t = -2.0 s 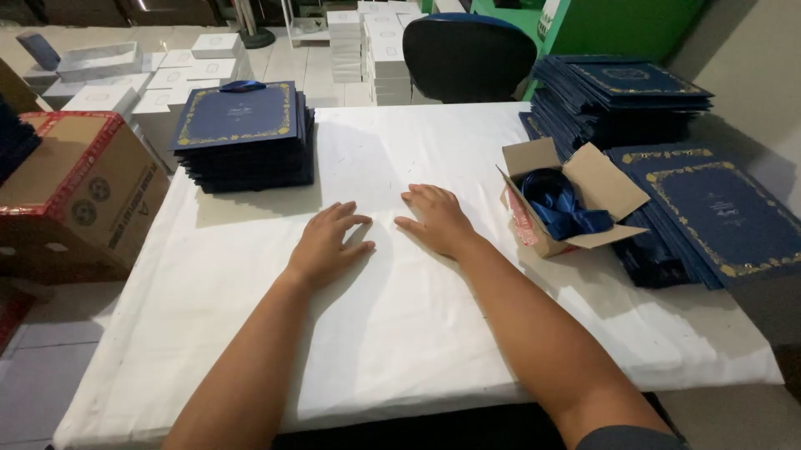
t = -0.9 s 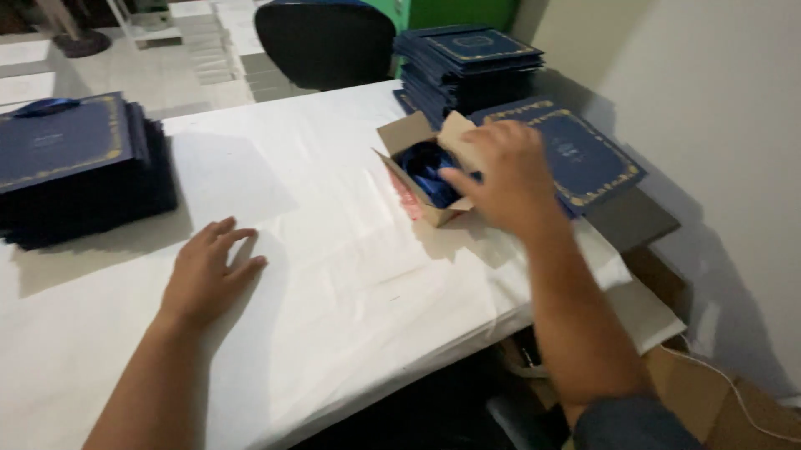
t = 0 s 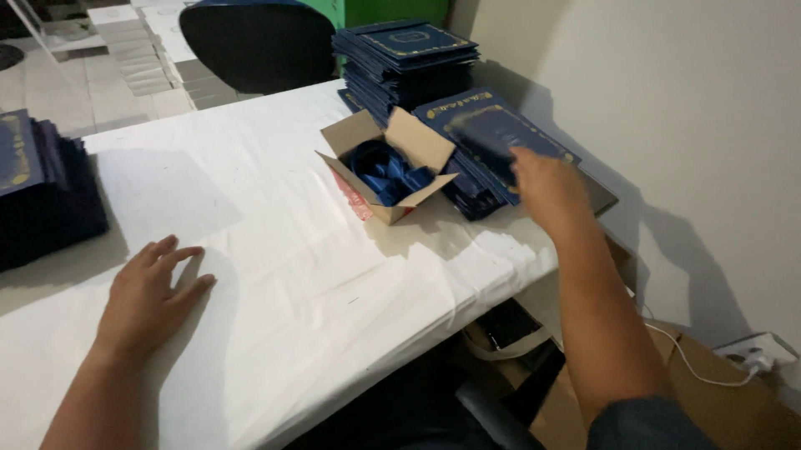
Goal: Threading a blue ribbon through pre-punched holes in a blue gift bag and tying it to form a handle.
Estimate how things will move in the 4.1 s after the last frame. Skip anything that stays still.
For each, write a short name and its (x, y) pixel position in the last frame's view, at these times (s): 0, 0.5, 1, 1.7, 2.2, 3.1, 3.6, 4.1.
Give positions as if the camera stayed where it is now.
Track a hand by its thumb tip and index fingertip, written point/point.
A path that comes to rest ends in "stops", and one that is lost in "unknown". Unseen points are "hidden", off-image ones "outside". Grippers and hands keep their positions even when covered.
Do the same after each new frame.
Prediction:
navy gift bag with gold floral border: (507, 144) (234, 139) (242, 313) (255, 278) stops
blue satin ribbon: hidden hidden hidden hidden hidden hidden (384, 112) (190, 61)
left hand: (206, 282)/(197, 251) (172, 260)/(165, 242) (231, 280)/(213, 244) (195, 247)/(184, 223) (221, 264)/(201, 225) (215, 272)/(206, 230) (215, 270)/(205, 231) (202, 255)/(183, 212)
right hand: (519, 170)/(511, 152) (334, 140)/(321, 127) (276, 234)/(261, 226) (257, 200)/(254, 201) (238, 238)/(239, 198) (399, 179)/(398, 183) (393, 103)/(397, 111) (208, 122)/(187, 109)

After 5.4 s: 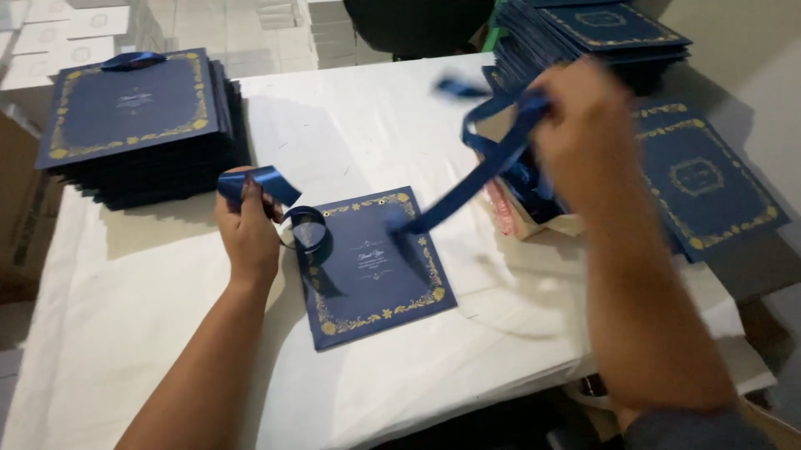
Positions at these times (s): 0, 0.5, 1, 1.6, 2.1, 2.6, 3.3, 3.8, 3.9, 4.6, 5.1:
blue satin ribbon: (282, 200) (322, 210) (339, 221) (389, 200) (437, 229) (460, 221) (462, 221) (453, 213) (452, 213) (460, 210) (463, 212)
tangled blue satin ribbon strands: (494, 156) (533, 177) (518, 163) stops
left hand: (247, 182)/(256, 177) (300, 190)/(310, 188) (362, 221)/(352, 191) (345, 221)/(353, 199) (395, 260)/(396, 264) (361, 217)/(363, 202) (380, 226)/(378, 210) (370, 216)/(369, 205) (373, 220)/(367, 205) (373, 222)/(376, 217) (373, 222)/(377, 215)
right hand: (536, 102)/(529, 101) (584, 156)/(557, 144) (444, 208)/(444, 169) (425, 194)/(433, 197) (372, 243)/(353, 207) (374, 232)/(369, 217) (384, 230)/(369, 193) (379, 226)/(374, 221) (382, 218)/(377, 219) (382, 217)/(377, 218) (385, 216)/(383, 222)

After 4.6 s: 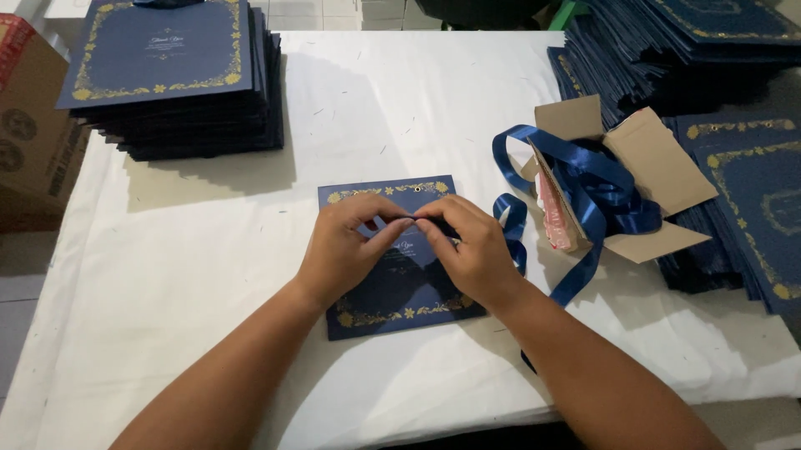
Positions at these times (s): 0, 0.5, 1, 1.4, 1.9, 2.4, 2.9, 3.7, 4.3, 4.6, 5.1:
navy gift bag with gold floral border: (399, 259) (399, 259) (399, 259) (399, 259) (399, 259) (399, 259) (399, 259) (404, 290) (412, 321) stops
blue satin ribbon: (509, 220) (511, 223) (511, 226) (511, 226) (513, 230) (513, 230) (471, 216) (509, 223) (502, 222) stops
left hand: (407, 220)/(411, 214) (406, 218)/(412, 211) (405, 227)/(411, 217) (399, 231)/(411, 223) (397, 239)/(412, 230) (400, 230)/(404, 233) (404, 197)/(403, 179) (410, 237)/(398, 203) (397, 225)/(414, 230) (401, 233)/(417, 232) (405, 240)/(420, 230)
right hand: (418, 216)/(412, 216) (421, 214)/(418, 221) (420, 220)/(413, 219) (420, 218)/(410, 222) (417, 225)/(410, 231) (411, 221)/(407, 228) (447, 200)/(447, 206) (426, 222)/(431, 228) (416, 234)/(425, 240) (415, 237)/(425, 242) (415, 241)/(425, 248)

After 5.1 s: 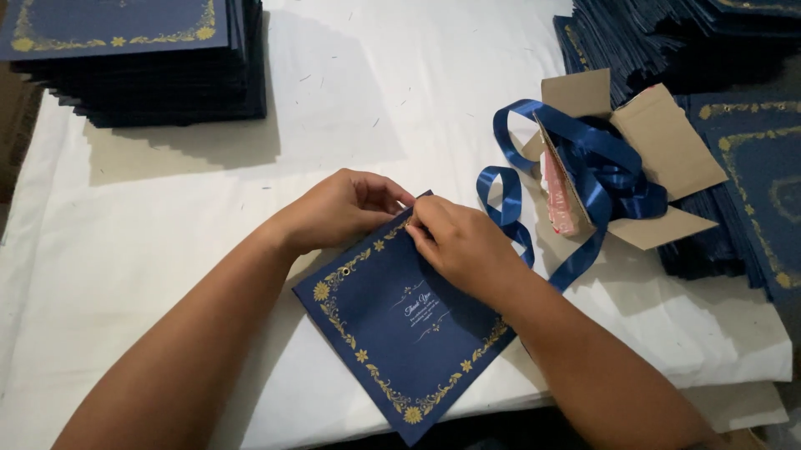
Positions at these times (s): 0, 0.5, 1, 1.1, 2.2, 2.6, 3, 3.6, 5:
navy gift bag with gold floral border: (412, 311) (414, 309) (399, 317) (399, 318) (407, 284) (410, 299) (402, 289) (436, 319) (436, 319)
blue satin ribbon: (504, 204) (506, 201) (385, 194) (383, 195) (448, 225) (418, 168) (325, 154) (399, 179) (376, 196)
left hand: (401, 223)/(417, 212) (401, 223)/(418, 203) (350, 159)/(347, 118) (343, 154)/(340, 117) (370, 173)/(377, 157) (434, 193)/(428, 190) (292, 104)/(308, 85) (383, 202)/(384, 189) (388, 227)/(367, 209)
right hand: (412, 224)/(422, 232) (403, 226)/(409, 199) (397, 242)/(416, 206) (397, 245)/(414, 206) (484, 256)/(473, 220) (449, 128)/(422, 111) (383, 188)/(369, 158) (392, 235)/(404, 149) (388, 201)/(389, 201)

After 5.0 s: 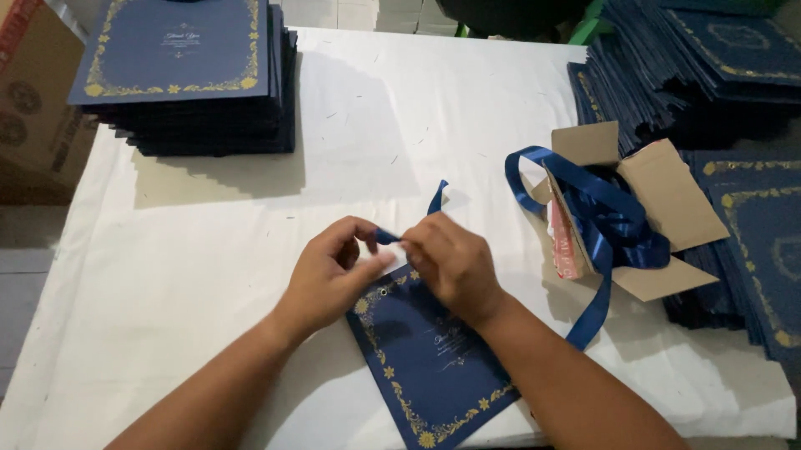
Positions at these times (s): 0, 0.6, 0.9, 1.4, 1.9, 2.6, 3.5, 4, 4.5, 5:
navy gift bag with gold floral border: (441, 347) (442, 317) stops
blue satin ribbon: (390, 238) (431, 211) (434, 204) (432, 211) (438, 216) (436, 217) (434, 216) stops
left hand: (399, 267)/(382, 248) (394, 292)/(384, 222) (396, 248)/(396, 225) (392, 252)/(394, 241) (390, 254)/(396, 243) (387, 251)/(392, 243) (388, 261)/(398, 253) (387, 250)/(392, 241) (391, 251)/(394, 246) (389, 251)/(393, 255)
right hand: (401, 242)/(402, 242) (418, 229)/(412, 238) (407, 234)/(400, 237) (404, 245)/(398, 247) (404, 247)/(399, 246) (410, 248)/(400, 244) (406, 251)/(397, 245) (408, 247)/(402, 240) (404, 249)/(399, 246) (396, 250)/(391, 245)

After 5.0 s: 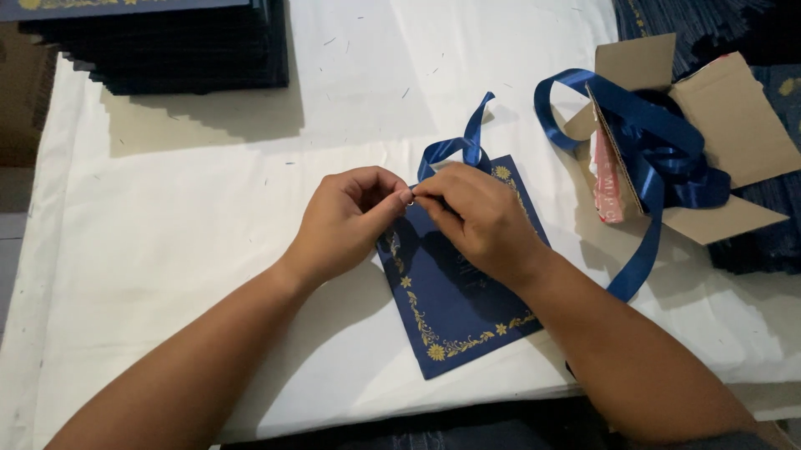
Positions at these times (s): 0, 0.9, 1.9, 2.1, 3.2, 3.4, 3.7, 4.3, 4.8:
navy gift bag with gold floral border: (462, 269) (461, 273) (456, 276) (453, 275) (459, 280) (438, 305) (428, 309) (399, 324) (408, 327)
blue satin ribbon: (456, 148) (447, 149) (443, 150) (440, 150) (428, 201) (425, 211) (417, 219) (401, 245) (400, 241)
left hand: (406, 196)/(410, 201) (401, 210)/(403, 204) (401, 236)/(409, 225) (402, 238)/(411, 228) (386, 205)/(352, 220) (374, 200)/(354, 215) (375, 189)/(360, 200) (370, 163)/(340, 191) (353, 184)/(345, 189)
right hand: (415, 194)/(409, 188) (417, 206)/(426, 211) (402, 230)/(411, 230) (400, 232)/(410, 233) (492, 155)/(468, 146) (466, 172)/(460, 169) (452, 191)/(457, 189) (437, 167)/(466, 191) (429, 193)/(443, 199)

